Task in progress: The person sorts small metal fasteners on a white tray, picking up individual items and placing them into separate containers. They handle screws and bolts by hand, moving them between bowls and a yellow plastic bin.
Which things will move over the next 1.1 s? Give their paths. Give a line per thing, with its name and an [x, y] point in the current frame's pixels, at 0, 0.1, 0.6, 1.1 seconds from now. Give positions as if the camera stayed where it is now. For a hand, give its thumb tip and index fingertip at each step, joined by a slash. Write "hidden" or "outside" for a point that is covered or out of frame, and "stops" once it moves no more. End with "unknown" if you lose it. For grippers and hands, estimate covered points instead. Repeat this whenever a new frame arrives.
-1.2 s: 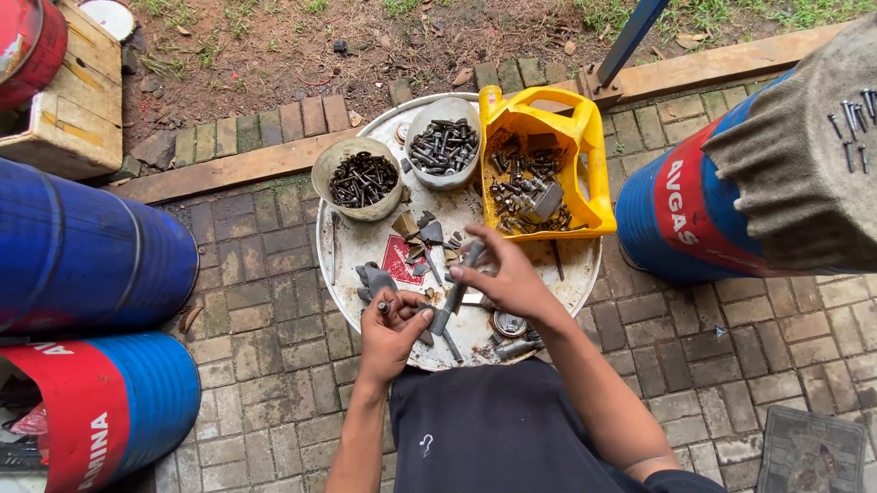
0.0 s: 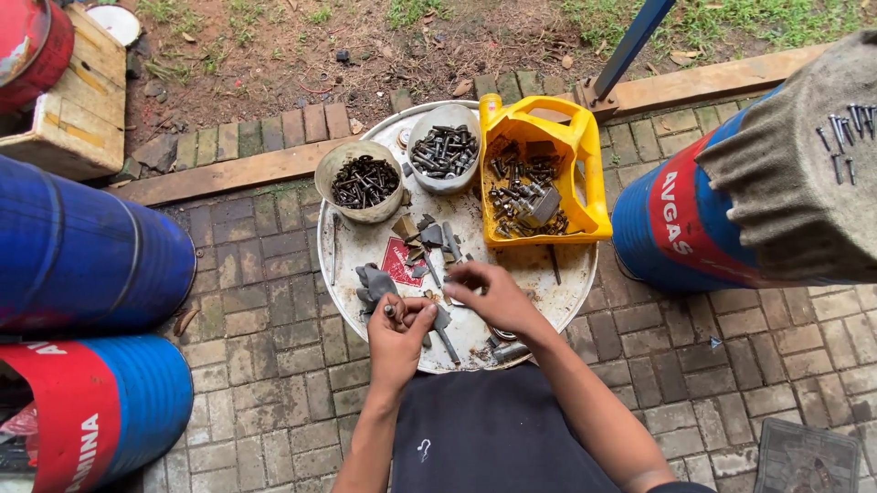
dark metal bolt: [391, 314] [394, 313] [437, 337] [448, 378]
small grey sandpaper piece: [441, 318] [444, 316] [464, 325] [467, 381]
left hand: [432, 304]/[399, 318] [435, 304]/[404, 319] [438, 338]/[452, 354] [446, 384]/[459, 384]
right hand: [438, 284]/[446, 273] [439, 335]/[443, 312] [468, 340]/[478, 337] [456, 391]/[456, 381]

